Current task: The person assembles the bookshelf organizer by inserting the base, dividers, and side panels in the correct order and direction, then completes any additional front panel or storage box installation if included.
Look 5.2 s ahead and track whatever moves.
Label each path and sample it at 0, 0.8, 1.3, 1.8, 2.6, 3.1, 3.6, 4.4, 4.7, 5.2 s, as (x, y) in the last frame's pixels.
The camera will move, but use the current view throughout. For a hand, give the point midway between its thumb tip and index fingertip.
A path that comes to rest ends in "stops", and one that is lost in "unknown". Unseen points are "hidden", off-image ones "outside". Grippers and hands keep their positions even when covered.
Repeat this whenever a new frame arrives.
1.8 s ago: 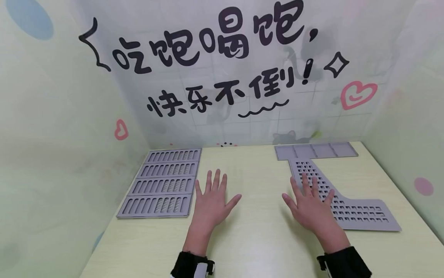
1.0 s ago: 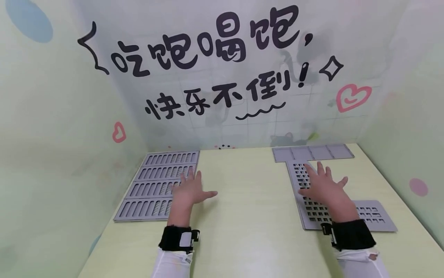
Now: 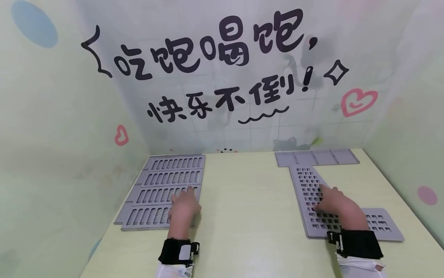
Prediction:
purple slotted base plate: (167, 189) (218, 197) (232, 205) (232, 204) stops
purple L-shaped perforated divider: (327, 210) (328, 210) (329, 212) (334, 208) (316, 161) (293, 143) (291, 146) (291, 148) (287, 148) (271, 147)
left hand: (189, 196) (251, 221) (268, 236) (246, 222) unknown

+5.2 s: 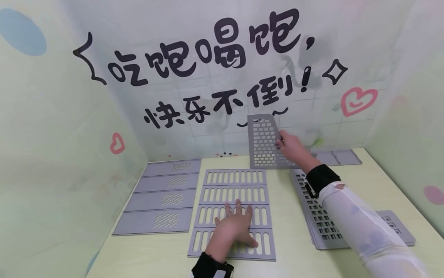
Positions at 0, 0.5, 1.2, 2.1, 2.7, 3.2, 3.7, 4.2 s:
purple L-shaped perforated divider: (271, 150) (257, 150) (253, 152) (222, 153) (219, 153) stops
right hand: (270, 140) (282, 150) (291, 162) (261, 156) (258, 161) (257, 171) (256, 172) (257, 176)

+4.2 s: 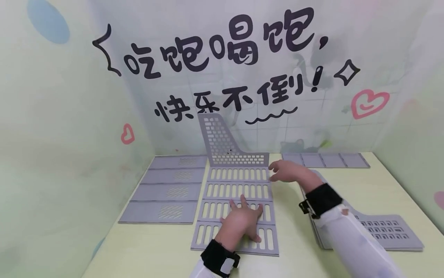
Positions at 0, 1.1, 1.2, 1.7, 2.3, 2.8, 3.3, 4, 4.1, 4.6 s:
purple L-shaped perforated divider: (350, 216) (339, 216) (338, 216) (324, 189) (299, 158) (288, 159) (287, 160) (275, 160) (267, 160) (236, 161)
right hand: (264, 174) (309, 195) (310, 193) (308, 164) (286, 145) (277, 150) (291, 149) (309, 166) (301, 165) (279, 168)

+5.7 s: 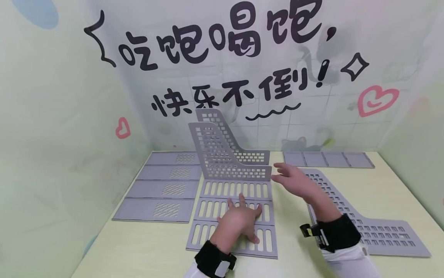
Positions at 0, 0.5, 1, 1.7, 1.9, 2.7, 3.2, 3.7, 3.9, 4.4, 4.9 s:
purple L-shaped perforated divider: (345, 221) (345, 221) (347, 223) (350, 218) (346, 207) (317, 185) (309, 182) (311, 183) (313, 183) (312, 187) (306, 184)
right hand: (266, 170) (311, 182) (310, 186) (310, 185) (312, 172) (287, 151) (292, 157) (302, 179) (303, 181) (301, 183) (295, 184)

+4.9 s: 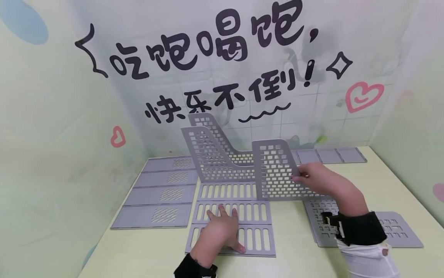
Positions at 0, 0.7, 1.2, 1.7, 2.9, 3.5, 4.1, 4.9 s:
purple slotted base plate: (233, 201) (233, 201) (233, 201) (233, 201) (233, 201) (233, 201) (243, 193) (244, 190)
purple L-shaped perforated divider: (219, 144) (219, 144) (219, 144) (219, 144) (219, 144) (219, 144) (232, 140) (231, 137)
purple L-shaped perforated divider: (215, 162) (215, 162) (215, 162) (215, 162) (215, 162) (215, 162) (229, 153) (230, 150)
purple L-shaped perforated divider: (282, 178) (280, 177) (273, 175) (237, 179) (214, 180) (210, 181) (225, 173) (226, 168)
left hand: (234, 230) (234, 229) (234, 229) (234, 229) (233, 229) (231, 231) (245, 229) (247, 225)
right hand: (289, 182) (320, 194) (312, 193) (277, 193) (265, 196) (259, 195) (273, 189) (302, 188)

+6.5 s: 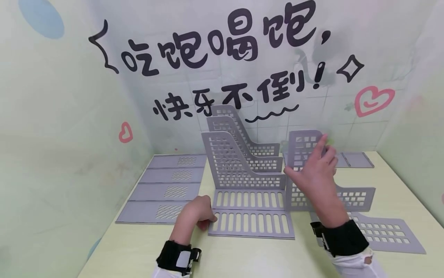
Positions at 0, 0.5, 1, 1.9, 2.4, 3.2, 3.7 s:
purple L-shaped perforated divider: (234, 168) (234, 168) (234, 168) (234, 168) (234, 168) (234, 168) (237, 159)
purple L-shaped perforated divider: (314, 181) (317, 182) (320, 189) (271, 188) (234, 186) (232, 186) (233, 181)
left hand: (207, 220) (207, 220) (207, 219) (207, 218) (208, 217) (207, 215) (207, 211)
right hand: (299, 151) (304, 154) (319, 194) (314, 202) (278, 202) (290, 193) (321, 196)

